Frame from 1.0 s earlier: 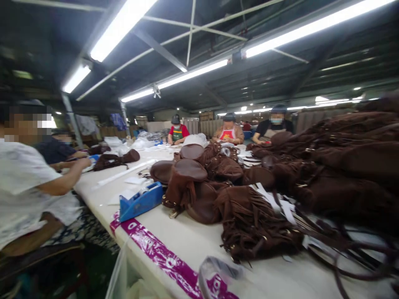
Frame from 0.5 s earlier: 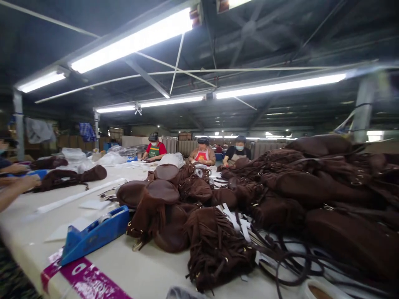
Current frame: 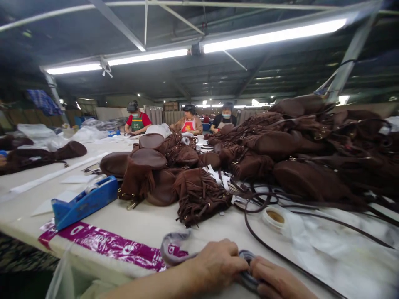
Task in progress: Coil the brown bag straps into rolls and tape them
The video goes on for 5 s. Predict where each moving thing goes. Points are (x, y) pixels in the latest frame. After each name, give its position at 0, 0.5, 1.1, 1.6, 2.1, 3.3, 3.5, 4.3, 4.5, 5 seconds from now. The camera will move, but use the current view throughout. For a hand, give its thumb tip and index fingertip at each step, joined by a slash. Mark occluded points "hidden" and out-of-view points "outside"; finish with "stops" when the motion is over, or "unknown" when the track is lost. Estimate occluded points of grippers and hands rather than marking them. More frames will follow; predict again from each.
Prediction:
bag strap wrapped in grey-white sleeve: (245, 267) (246, 259) (240, 256) (241, 264) (238, 260) (237, 267) (238, 259) (239, 262) (237, 269) (232, 261)
left hand: (245, 280)/(243, 272) (246, 279)/(241, 273) (247, 279)/(244, 270) (245, 291)/(245, 274) outside/(249, 284) (234, 275)/(236, 273) (240, 277)/(240, 275) (244, 285)/(242, 282) (236, 281)/(236, 277) (230, 269)/(229, 266)

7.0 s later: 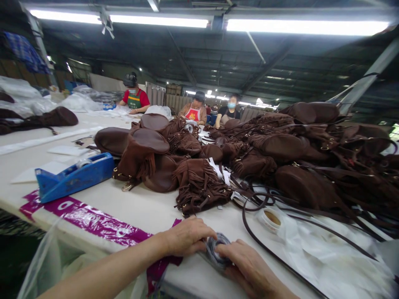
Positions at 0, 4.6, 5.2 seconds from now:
bag strap wrapped in grey-white sleeve: (218, 250) hidden (181, 209)
small white paper strip: hidden (229, 171) (243, 162)
right hand: (228, 266)/(216, 257) (225, 175)/(228, 178) (238, 171)/(237, 178)

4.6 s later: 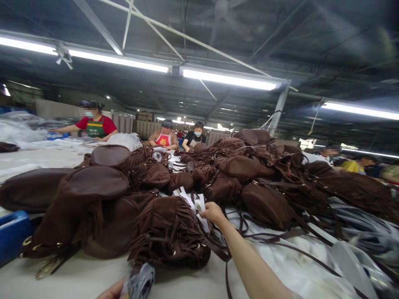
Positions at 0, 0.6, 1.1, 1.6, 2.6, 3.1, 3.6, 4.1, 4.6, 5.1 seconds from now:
bag strap wrapped in grey-white sleeve: hidden (134, 296) outside outside outside outside outside outside outside outside
small white paper strip: (201, 203) (212, 194) (172, 295) outside outside outside outside outside outside hidden
right hand: (199, 209)/(202, 212) (208, 205)/(209, 213) outside/(167, 295) outside outside outside outside outside outside outside

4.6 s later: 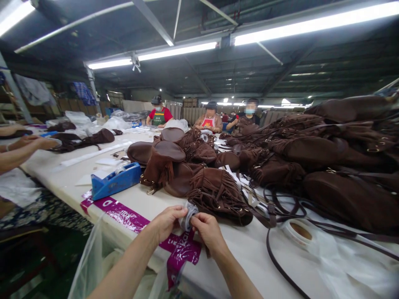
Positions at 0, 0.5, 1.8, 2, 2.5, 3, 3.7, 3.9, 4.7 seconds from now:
small white paper strip: (191, 218) hidden (192, 220) (193, 219) (193, 233) (194, 235) (197, 225) (178, 204) (186, 210)
left hand: (191, 211)/(189, 215) (190, 213)/(185, 218) (188, 225)/(190, 221) (189, 223)/(191, 218) (186, 224)/(190, 220) (184, 227)/(190, 220) (187, 217)/(188, 216) (188, 210)/(189, 208) (186, 214)/(192, 214)
right hand: (191, 217)/(192, 226) (184, 216)/(190, 226) (185, 222)/(185, 213) (188, 217)/(188, 214) (192, 206)/(189, 210) (189, 208)/(185, 211) (196, 203)/(191, 205) (206, 219)/(200, 214) (191, 211)/(190, 215)

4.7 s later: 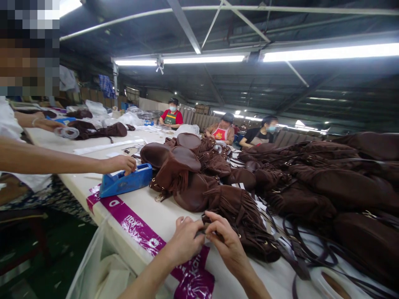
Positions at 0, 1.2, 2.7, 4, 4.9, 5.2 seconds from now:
bag strap wrapped in grey-white sleeve: (203, 233) (205, 235) (210, 235) hidden (231, 244) (224, 249)
small white paper strip: (202, 230) (204, 231) (211, 231) hidden (235, 241) (229, 246)
left hand: (202, 236)/(208, 236) (204, 235)/(206, 237) (211, 234)/(208, 233) unknown

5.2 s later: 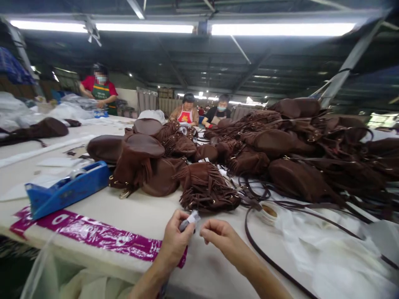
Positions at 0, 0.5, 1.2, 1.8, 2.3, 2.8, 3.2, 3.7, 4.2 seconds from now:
bag strap wrapped in grey-white sleeve: (190, 221) (187, 221) (185, 222) (182, 221) (186, 231) (187, 232) (190, 237) (190, 241) (194, 248)
small white paper strip: (193, 217) (190, 216) (187, 217) (185, 216) (190, 223) (192, 226) (195, 230) (195, 235) (200, 239)
piece of clear tape: (199, 233) (192, 221) hidden hidden hidden hidden hidden hidden hidden
left hand: (195, 222)/(190, 224) (190, 220)/(187, 222) (188, 219)/(184, 223) (184, 214)/(180, 219) (186, 233)/(191, 232) (189, 238)/(181, 218) (184, 232)/(186, 238) (188, 242)/(189, 238) (183, 254)/(195, 242)
right hand: (201, 233)/(205, 243) (190, 223)/(196, 234) (186, 230)/(195, 226) (193, 233)/(200, 233) (189, 223)/(192, 236) (196, 229)/(201, 240) (200, 231)/(204, 243) (204, 235)/(207, 248) (206, 238)/(203, 251)

